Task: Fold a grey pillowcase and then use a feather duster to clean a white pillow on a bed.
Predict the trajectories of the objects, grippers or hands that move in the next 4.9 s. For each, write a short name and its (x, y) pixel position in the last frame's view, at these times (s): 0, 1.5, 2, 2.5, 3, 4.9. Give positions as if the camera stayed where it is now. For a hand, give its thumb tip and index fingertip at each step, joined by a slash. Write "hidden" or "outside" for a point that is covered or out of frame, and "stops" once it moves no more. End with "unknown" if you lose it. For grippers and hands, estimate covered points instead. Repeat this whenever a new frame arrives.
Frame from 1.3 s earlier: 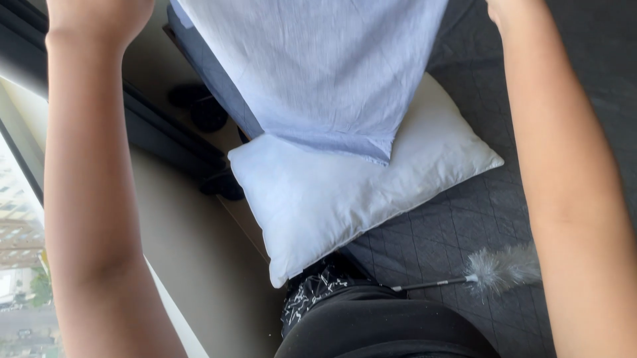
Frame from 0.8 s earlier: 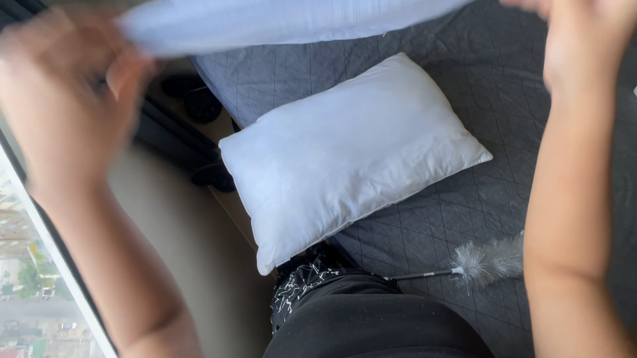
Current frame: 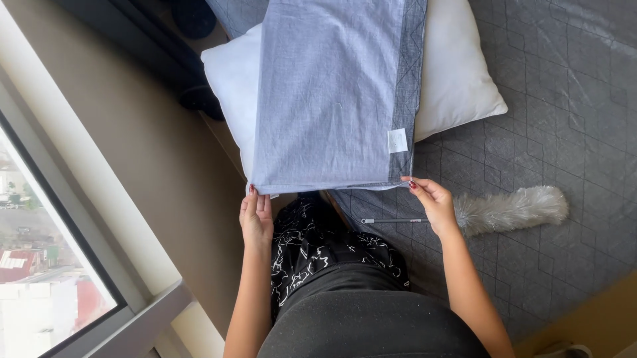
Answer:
grey pillowcase: (338, 94) (341, 97) (344, 108) (345, 114) (350, 105) hidden
left hand: (252, 191)/(254, 194) (262, 112)/(268, 127) (275, 62)/(273, 83) (275, 41)/(272, 64) (292, 3)/outside unknown
right hand: (412, 185)/(407, 180) (398, 101)/(415, 81) (313, 82)/(312, 56) (427, 33)/(455, 14) (441, 4)/(442, 2) unknown

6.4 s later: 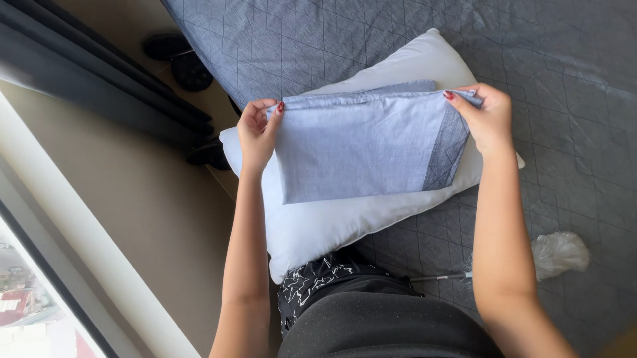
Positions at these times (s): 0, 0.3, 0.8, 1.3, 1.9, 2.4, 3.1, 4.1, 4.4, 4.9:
grey pillowcase: (368, 144) (367, 136) (365, 141) (369, 137) (371, 132) (364, 162) (352, 166) (338, 93) (347, 153) (350, 154)
left hand: (280, 108)/(276, 103) (280, 87)/(277, 88) (286, 99)/(281, 100) (297, 177)/(294, 185) (297, 174)/(293, 178) (288, 209)/(277, 206) (352, 212)/(357, 218) (274, 130)/(272, 136) (308, 199)/(302, 203) (301, 165)/(293, 165)
right hand: (449, 96)/(452, 92) (440, 75)/(444, 73) (429, 90)/(441, 79) (437, 161)/(458, 154) (440, 171)/(441, 170) (436, 215)/(443, 207) (338, 133)/(345, 111) unknown

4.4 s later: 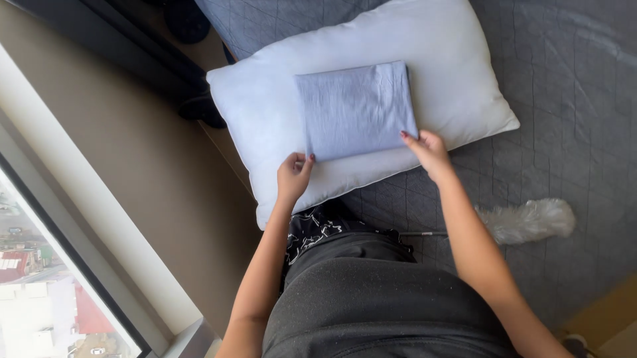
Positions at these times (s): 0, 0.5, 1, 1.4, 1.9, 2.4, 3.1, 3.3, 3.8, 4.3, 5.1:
grey pillowcase: (356, 111) (359, 112) (360, 111) (360, 110) (360, 111) (353, 112) (365, 114) (365, 114) (365, 107) (382, 85) (369, 108)
left hand: (313, 157)/(306, 163) (307, 121)/(298, 123) (303, 80)/(301, 83) (302, 80)/(301, 82) (301, 82)/(290, 86) (300, 92)/(290, 99) (319, 115)/(307, 92) (289, 125)/(286, 106) (315, 87)/(300, 83) (314, 151)/(333, 130) (342, 139)/(318, 140)
right hand: (405, 135)/(408, 139) (417, 104)/(421, 99) (405, 57)/(399, 67) (410, 59)/(412, 58) (406, 60)/(411, 52) (386, 93)/(399, 64) (402, 114)/(419, 86) (421, 107)/(440, 90) (403, 80)/(415, 60) (457, 114)/(444, 100) (426, 94)/(431, 95)

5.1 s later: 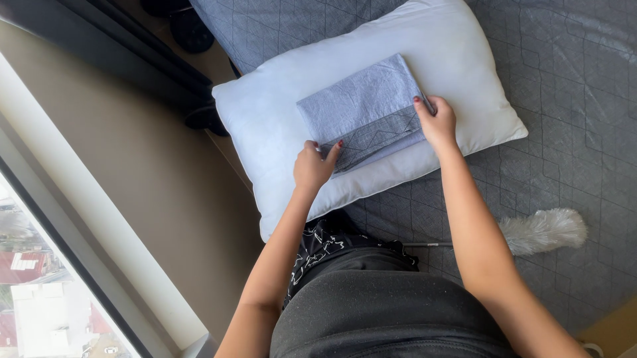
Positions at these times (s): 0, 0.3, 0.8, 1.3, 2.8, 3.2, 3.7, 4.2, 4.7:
left hand: (338, 146)/(315, 147) (333, 126)/(333, 130) (318, 123)/(326, 123) (315, 123)/(320, 124) (327, 151)/(332, 145) (335, 153)/(325, 140) (335, 154)/(308, 125) (333, 134)/(303, 112) (327, 126)/(294, 103)
right hand: (423, 99)/(428, 100) (413, 91)/(424, 93) (413, 101)/(405, 100) (412, 102)/(408, 98) (402, 118)/(404, 113) (415, 113)/(422, 105) (384, 111)/(384, 97) (417, 100)/(446, 81) (359, 114)/(371, 82)

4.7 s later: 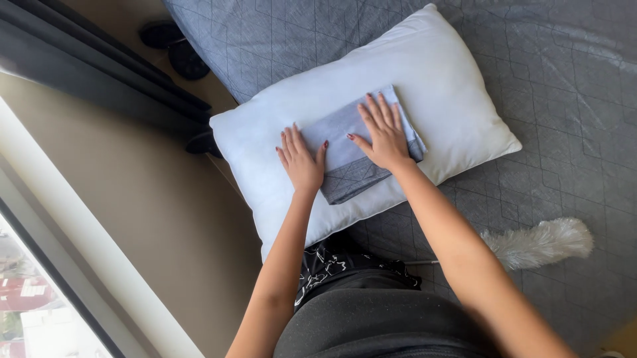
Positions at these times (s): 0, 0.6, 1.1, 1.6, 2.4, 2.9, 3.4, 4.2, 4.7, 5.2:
grey pillowcase: (353, 146) (369, 148) (495, 185) (486, 204) (485, 208) (478, 211) (510, 212) (475, 217) stops
feather duster: (510, 249) (510, 249) (510, 249) (510, 249) (510, 249) (510, 249) (603, 273) outside (395, 256) (541, 183)
left hand: (325, 146)/(291, 127) (329, 148)/(323, 143) (389, 189)/(383, 181) (412, 217)/(414, 222) (438, 206)/(436, 208) (446, 209)/(448, 209) (506, 221)/(505, 190) (372, 226)/(371, 220) (280, 196)/(272, 202) (276, 196)/(251, 210)
right hand: (354, 134)/(364, 102) (413, 137)/(405, 138) (544, 198)/(543, 192) (448, 233)/(449, 223) (428, 251)/(423, 246) (431, 255)/(423, 255) (469, 299)/(466, 301) (506, 296)/(494, 296) (378, 267)/(374, 268) (465, 228)/(455, 228)

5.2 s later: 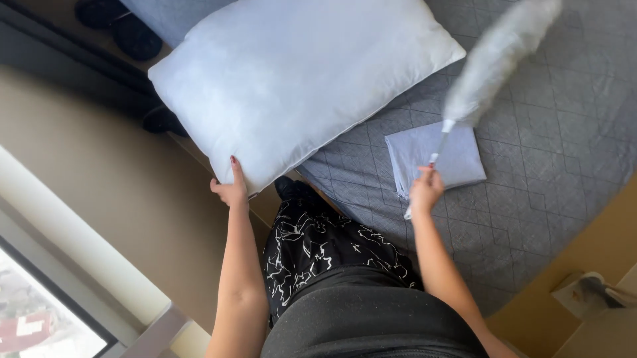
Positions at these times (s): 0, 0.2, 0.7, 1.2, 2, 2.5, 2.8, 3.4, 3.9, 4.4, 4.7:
feather duster: (473, 94) (319, 100) (300, 99) (202, 162) (477, 59) (342, 103) (518, 97) (515, 41) outside (215, 93) (392, 16)
left hand: (234, 161)/(213, 179) (213, 177)/(223, 176) (220, 190)/(237, 188) (242, 188)/(254, 192) (249, 195)/(259, 208) (241, 192)/(254, 195) (238, 186)/(219, 188) (317, 142)/(275, 106) (307, 195)/(293, 140) (302, 194)/(292, 146) (302, 195)/(292, 145)
right hand: (426, 168)/(417, 170) (355, 187)/(354, 190) (363, 164)/(363, 165) (300, 196)/(305, 200) (440, 134)/(434, 138) (394, 178)/(389, 181) (458, 164)/(444, 171) (471, 119)/(476, 114) (422, 74)/(427, 52) (316, 141)/(307, 130) (374, 103)/(371, 94)

